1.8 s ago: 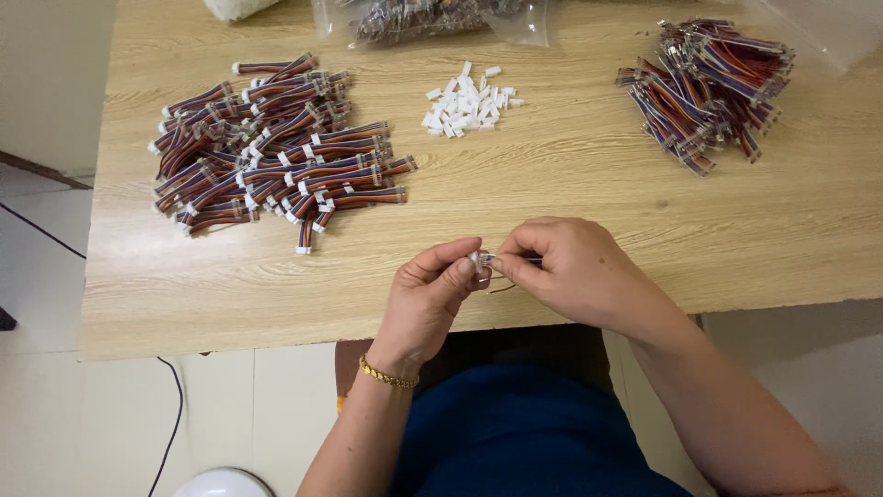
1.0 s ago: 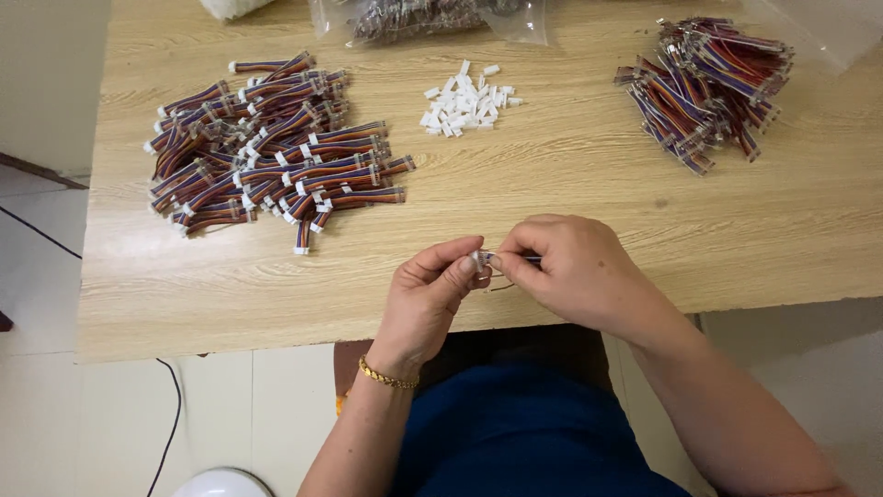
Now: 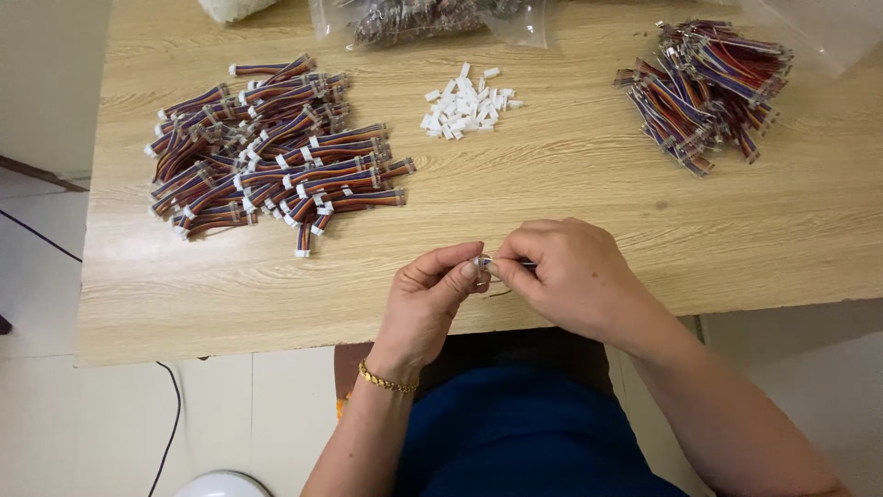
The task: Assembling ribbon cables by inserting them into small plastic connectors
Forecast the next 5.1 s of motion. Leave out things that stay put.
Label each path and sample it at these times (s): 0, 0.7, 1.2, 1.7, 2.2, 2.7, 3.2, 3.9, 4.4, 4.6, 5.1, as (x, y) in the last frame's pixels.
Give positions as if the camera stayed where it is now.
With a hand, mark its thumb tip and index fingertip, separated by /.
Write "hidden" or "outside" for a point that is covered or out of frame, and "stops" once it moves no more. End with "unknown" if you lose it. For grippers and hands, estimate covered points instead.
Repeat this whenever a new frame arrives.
multicolored ribbon cable: (505, 268) (503, 262) (505, 261) (508, 259) (508, 257) (507, 258) (503, 258) (506, 260) (504, 260) (504, 262) (508, 249)
small white plastic connector: (477, 262) (478, 253) (481, 255) (486, 251) (481, 248) (483, 250) (485, 251) (488, 253) (485, 254) (485, 256) (484, 237)
left hand: (473, 267)/(477, 245) (478, 260)/(481, 244) (483, 261)/(484, 247) (485, 257)/(488, 242) (479, 250)/(484, 238) (479, 253)/(484, 240) (485, 255)/(487, 242) (487, 258)/(489, 247) (484, 258)/(487, 248) (484, 260)/(487, 250) (481, 236)/(490, 227)
right hand: (501, 265)/(512, 273) (502, 257)/(512, 266) (501, 254)/(515, 266) (505, 252)/(519, 264) (508, 251)/(520, 264) (507, 253)/(505, 263) (500, 247)/(510, 258) (503, 255)/(517, 267) (502, 253)/(514, 265) (496, 258)/(511, 266) (509, 243)/(509, 259)

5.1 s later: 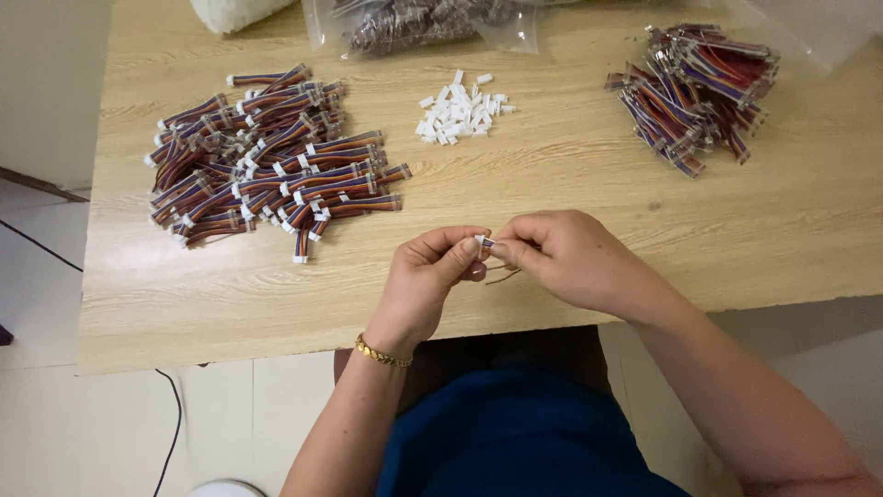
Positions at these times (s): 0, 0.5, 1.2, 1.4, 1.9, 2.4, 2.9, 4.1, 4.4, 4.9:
multicolored ribbon cable: (504, 253) (509, 251) (510, 251) (504, 250) (498, 248) (497, 246) (493, 246) (493, 250) (494, 245) (503, 217)
small white plastic connector: (480, 240) (480, 241) (476, 243) (473, 242) (474, 240) (476, 242) (473, 243) (477, 245) (475, 240) (455, 214)
left hand: (477, 240)/(485, 231) (475, 242)/(482, 228) (471, 240)/(481, 231) (465, 237)/(477, 227) (465, 237)/(477, 228) (468, 238)/(479, 229) (467, 239)/(471, 225) (470, 244)/(474, 232) (470, 240)/(475, 229) (440, 210)/(452, 198)
right hand: (503, 247)/(505, 262) (506, 243)/(505, 253) (501, 252)/(500, 254) (494, 253)/(491, 252) (495, 251)/(508, 246) (503, 243)/(514, 241) (490, 241)/(507, 241) (483, 244)/(505, 243) (485, 240)/(509, 242) (536, 218)/(530, 220)

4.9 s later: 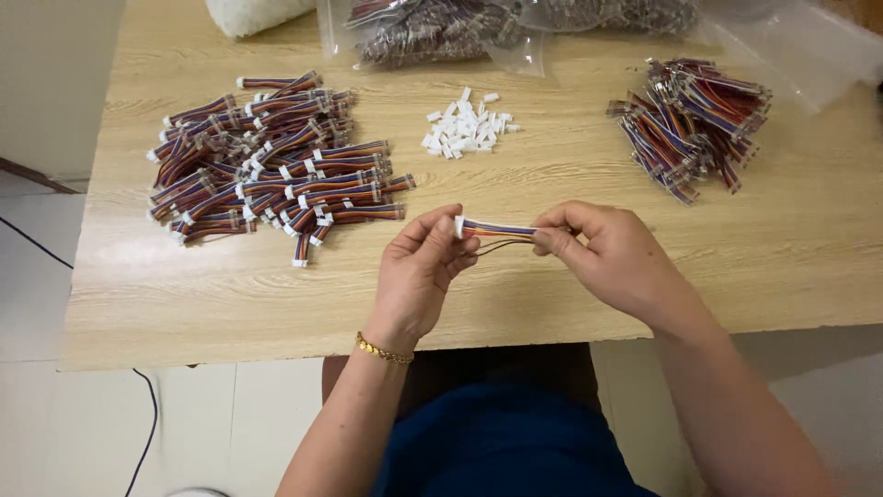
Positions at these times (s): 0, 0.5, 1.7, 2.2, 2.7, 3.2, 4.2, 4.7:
multicolored ribbon cable: (508, 232) (514, 224) (525, 244) (525, 245) (520, 244) (520, 251) (503, 267) (502, 268)
small white plastic connector: (459, 226) (464, 208) (494, 225) (500, 227) (497, 227) (496, 237) (477, 265) (479, 268)
left hand: (445, 221)/(457, 210) (480, 241)/(491, 234) (496, 252)/(501, 242) (483, 257)/(487, 256) (480, 255)/(485, 259) (467, 247)/(472, 239) (467, 258)/(479, 252) (469, 261)/(481, 255)
right hand: (540, 234)/(535, 236) (542, 229)/(538, 228) (507, 258)/(506, 260) (513, 261)/(515, 265) (503, 256)/(507, 264) (509, 270)/(516, 276) (501, 281)/(513, 291) (506, 276)/(512, 288)

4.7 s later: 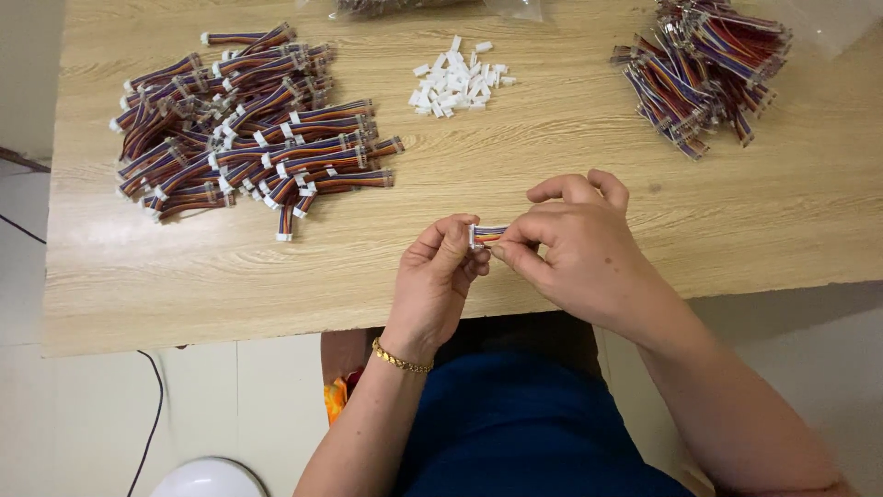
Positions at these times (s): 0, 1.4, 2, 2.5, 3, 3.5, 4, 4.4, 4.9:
multicolored ribbon cable: (497, 236) (495, 231) (496, 229) (493, 229) (500, 222) (516, 206) (501, 191) (500, 163) (491, 141)
small white plastic connector: (472, 236) (472, 231) (473, 229) (471, 230) (476, 224) (486, 205) (476, 193) (475, 169) (467, 150)
left hand: (461, 229)/(474, 222) (459, 223)/(473, 218) (462, 223)/(473, 217) (464, 221)/(473, 216) (467, 218)/(478, 211) (473, 207)/(485, 185) (464, 196)/(475, 176) (465, 168)/(478, 151) (457, 149)/(470, 132)
right hand: (501, 244)/(508, 256) (497, 235)/(512, 255) (499, 233)/(511, 244) (492, 236)/(510, 257) (513, 227)/(528, 247) (526, 222)/(536, 235) (508, 206)/(512, 218) (505, 168)/(509, 178) (498, 147)/(505, 161)

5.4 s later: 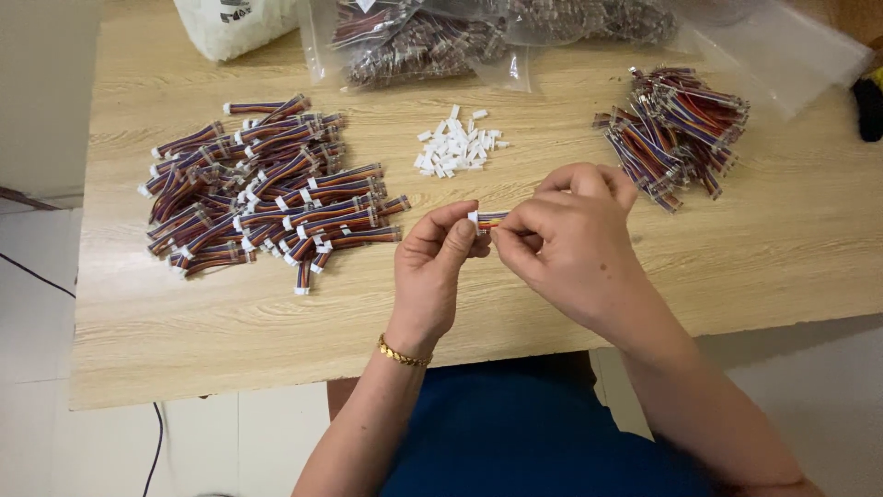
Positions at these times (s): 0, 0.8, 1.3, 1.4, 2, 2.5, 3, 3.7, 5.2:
multicolored ribbon cable: (495, 221) (489, 223) (487, 223) (481, 218) (284, 176) hidden hidden hidden hidden
small white plastic connector: (473, 220) (472, 223) (471, 221) (465, 216) (263, 189) hidden hidden hidden hidden
multicolored ribbon cable: hidden hidden hidden hidden hidden hidden (536, 222) (543, 230) (540, 256)
left hand: (467, 223)/(472, 205) (469, 229)/(470, 211) (469, 226)/(470, 211) (463, 221)/(464, 207) (278, 199)/(255, 191) (405, 228)/(404, 202) (535, 195)/(550, 185) (538, 245)/(544, 243) (524, 254)/(528, 255)
right hand: (503, 230)/(508, 246) (502, 231)/(508, 240) (496, 230)/(500, 242) (488, 227)/(496, 235) (677, 166)/(673, 154) (653, 143)/(659, 150) (531, 220)/(523, 220) (554, 235)/(552, 215) (544, 246)/(546, 231)

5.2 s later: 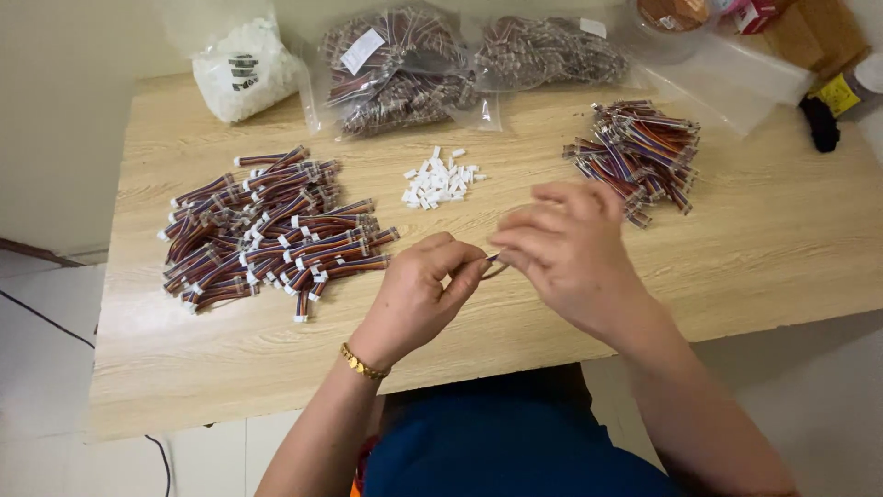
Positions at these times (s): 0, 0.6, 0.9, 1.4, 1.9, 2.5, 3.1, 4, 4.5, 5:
multicolored ribbon cable: (494, 264) (489, 241) (485, 244) (490, 258) (486, 249) (486, 254) (487, 255) (497, 258) (500, 250) (488, 257)
left hand: (481, 263)/(485, 265) (484, 256)/(479, 244) (492, 240)/(490, 239) (478, 240)/(482, 238) (479, 244)/(479, 237) (476, 248)/(478, 243) (474, 248)/(476, 243) (441, 226)/(436, 216) (438, 204)/(438, 193) (452, 241)/(449, 227)
right hand: (495, 255)/(498, 242) (501, 242)/(501, 249) (497, 249)/(496, 254) (498, 250)/(501, 258) (485, 244)/(484, 255) (486, 250)/(485, 262) (488, 251)/(490, 263) (487, 258)/(487, 266) (495, 246)/(494, 253) (482, 253)/(480, 264)

